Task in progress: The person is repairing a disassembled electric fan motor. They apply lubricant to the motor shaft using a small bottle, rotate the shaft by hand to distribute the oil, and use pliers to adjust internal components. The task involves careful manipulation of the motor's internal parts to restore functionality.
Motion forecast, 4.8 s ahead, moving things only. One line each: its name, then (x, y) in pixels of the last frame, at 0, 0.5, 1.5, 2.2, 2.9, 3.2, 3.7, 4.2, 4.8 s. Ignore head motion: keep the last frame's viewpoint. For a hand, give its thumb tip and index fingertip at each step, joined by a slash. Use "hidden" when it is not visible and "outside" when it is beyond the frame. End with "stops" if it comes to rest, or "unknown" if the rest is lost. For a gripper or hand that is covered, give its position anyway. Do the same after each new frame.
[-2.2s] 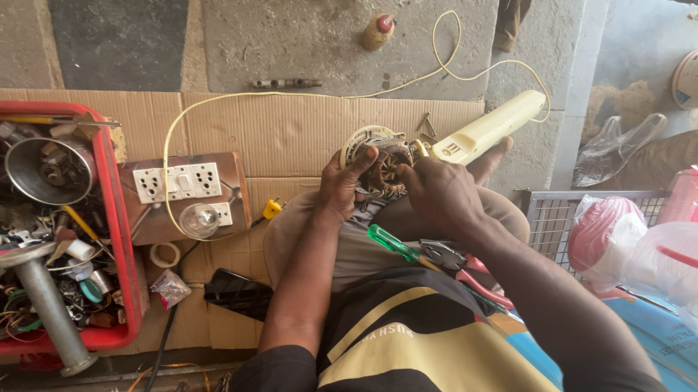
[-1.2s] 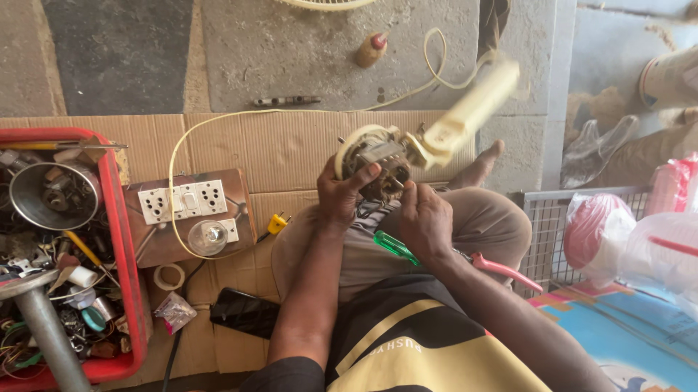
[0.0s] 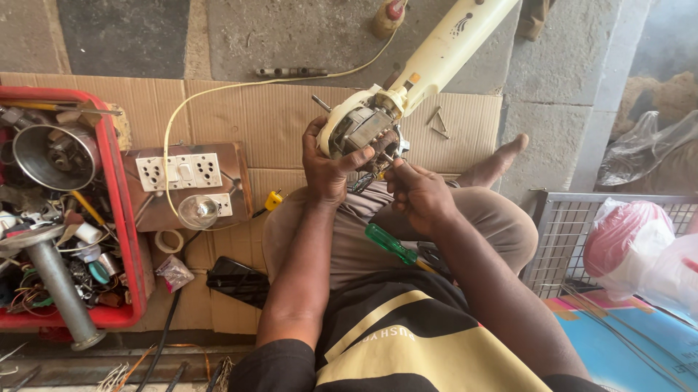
fan motor with cream column: (398, 98) (396, 89) (400, 92) (390, 89) (388, 90) (388, 89) (386, 86) (386, 88) (380, 89)
left hand: (367, 150)/(331, 117) (361, 132)/(341, 109) (344, 124)/(341, 127) (343, 129)/(332, 123) (356, 147)/(333, 117) (350, 140)/(332, 122) (348, 134)/(334, 118) (342, 120)/(322, 112) (345, 124)/(335, 111)
right hand: (399, 159)/(389, 175) (386, 150)/(386, 156) (435, 130)/(411, 143) (412, 112)/(377, 128) (376, 126)/(361, 136) (399, 133)/(381, 150) (385, 144)/(376, 163) (380, 147)/(373, 164) (369, 141)/(366, 158)

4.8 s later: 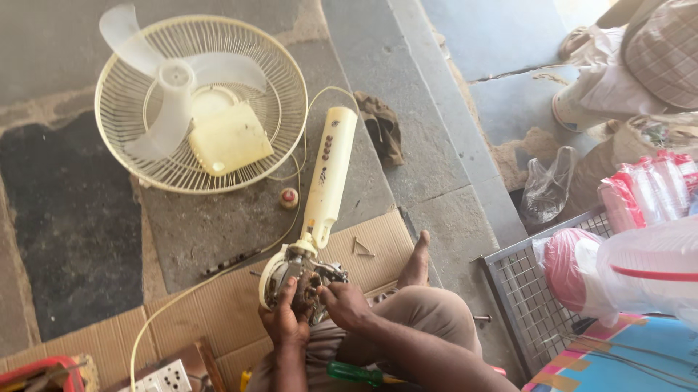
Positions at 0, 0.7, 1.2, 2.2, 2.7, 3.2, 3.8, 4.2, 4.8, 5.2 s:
left hand: (291, 280)/(281, 273) (290, 276)/(279, 268) (290, 277)/(282, 268) (295, 276)/(284, 265) (293, 281)/(288, 273) (289, 293)/(297, 284) (279, 300)/(294, 292) (276, 297)/(291, 291) (282, 298)/(297, 288) (285, 300)/(297, 289)
right hand: (316, 285)/(322, 299) (317, 284)/(320, 301) (325, 289)/(335, 296) (329, 281)/(334, 294) (325, 283)/(334, 285) (328, 285)/(340, 296) (317, 289)/(332, 305) (310, 289)/(320, 301) (324, 297)/(329, 297) (321, 281)/(332, 304)

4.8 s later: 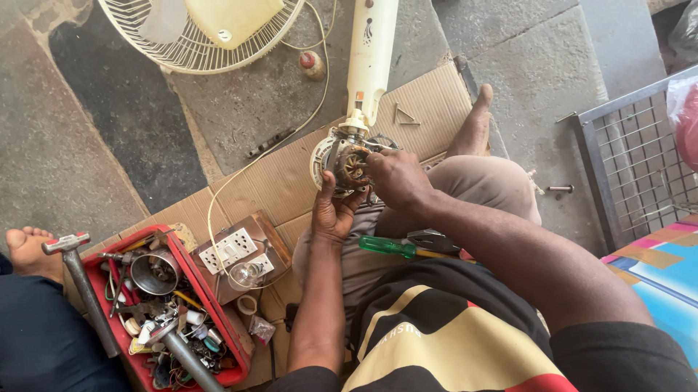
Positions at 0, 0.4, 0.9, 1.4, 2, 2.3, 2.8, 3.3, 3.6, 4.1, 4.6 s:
fan motor with cream column: (358, 118) (358, 118) (360, 116) (363, 115) (367, 113) (364, 113) (362, 107) (362, 99) (363, 96) (364, 99) (350, 100)
red-handled pliers: (447, 246) (447, 246) (447, 246) (447, 246) (447, 246) (447, 246) (499, 228) (469, 83) (392, 120) (373, 132) (404, 167)
left hand: (326, 173)/(345, 163) (330, 175)/(346, 163) (338, 175)/(347, 164) (350, 172)/(355, 163) (354, 170)/(359, 160) (344, 165)/(354, 156) (337, 165)/(341, 162) (332, 152)/(341, 160) (330, 150)/(341, 159) (324, 151)/(342, 154) (310, 129)/(334, 132)
right hand: (369, 170)/(375, 170) (366, 154)/(381, 177) (373, 168)/(388, 173) (396, 170)/(397, 166) (435, 147)/(440, 157) (562, 244)/(577, 239) (587, 267)/(586, 250) (494, 109)/(500, 48) (418, 134)/(431, 113) (415, 149)/(423, 125) (385, 105)/(395, 89)

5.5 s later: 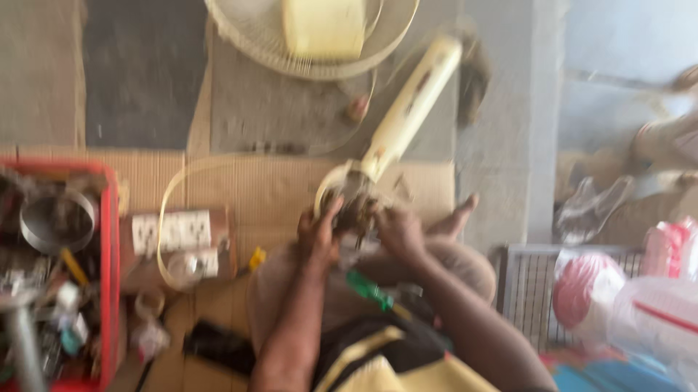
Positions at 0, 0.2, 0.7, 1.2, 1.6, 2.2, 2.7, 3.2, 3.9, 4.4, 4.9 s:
left hand: (337, 199)/(334, 194) (339, 198)/(329, 196) (342, 195)/(327, 192) (342, 194)/(329, 193) (341, 194)/(328, 194) (341, 201)/(332, 193) (339, 200)/(330, 192) (331, 194)/(336, 198) (325, 184)/(327, 182) (333, 182)/(325, 177) (328, 181)/(337, 183)
right hand: (371, 207)/(377, 211) (374, 211)/(381, 213) (381, 202)/(373, 218) (374, 211)/(377, 210) (383, 200)/(375, 222) (371, 211)/(368, 209) (369, 193)/(364, 225) (361, 206)/(361, 200) (358, 206)/(355, 198) (355, 204)/(352, 194) (356, 200)/(354, 193)

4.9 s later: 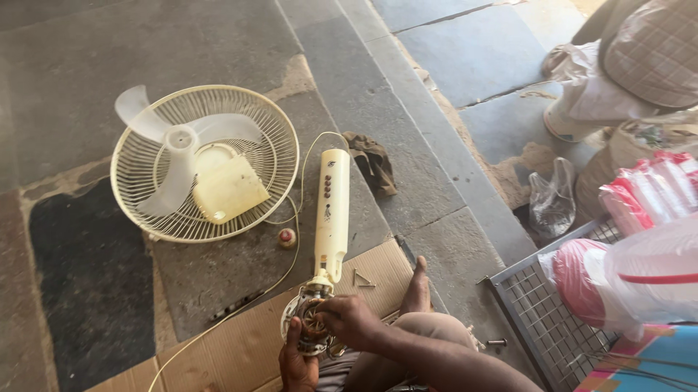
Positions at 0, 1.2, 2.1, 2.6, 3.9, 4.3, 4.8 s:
left hand: (292, 311)/(305, 305) (293, 311)/(308, 304) (299, 314)/(310, 302) (294, 312)/(309, 303) (304, 317)/(306, 310) (309, 323)/(305, 314) (310, 324)/(303, 313)
right hand: (321, 317)/(318, 310) (323, 318)/(325, 310) (327, 316)/(327, 310) (324, 317)/(324, 311) (333, 315)/(334, 310) (335, 321)/(337, 318) (328, 312)/(345, 328)

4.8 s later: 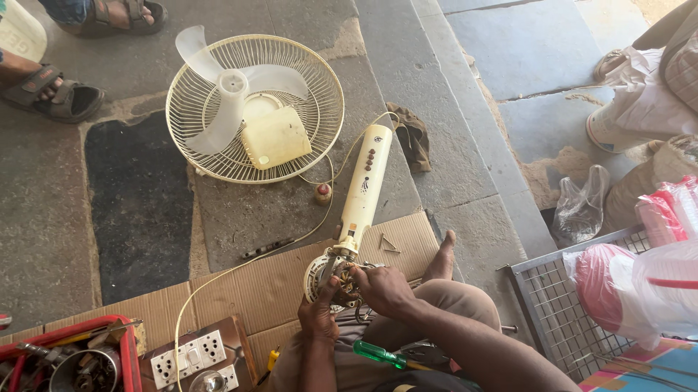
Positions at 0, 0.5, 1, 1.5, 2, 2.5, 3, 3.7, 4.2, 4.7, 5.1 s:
right hand: (353, 269)/(365, 288) (353, 275)/(356, 276) (349, 268)/(358, 277) (353, 282)/(354, 273) (351, 271)/(364, 278) (351, 266)/(370, 284) (351, 275)/(356, 277) (356, 286)/(347, 270) (355, 277)/(364, 285) (351, 280)/(361, 278) (357, 276)/(373, 289)

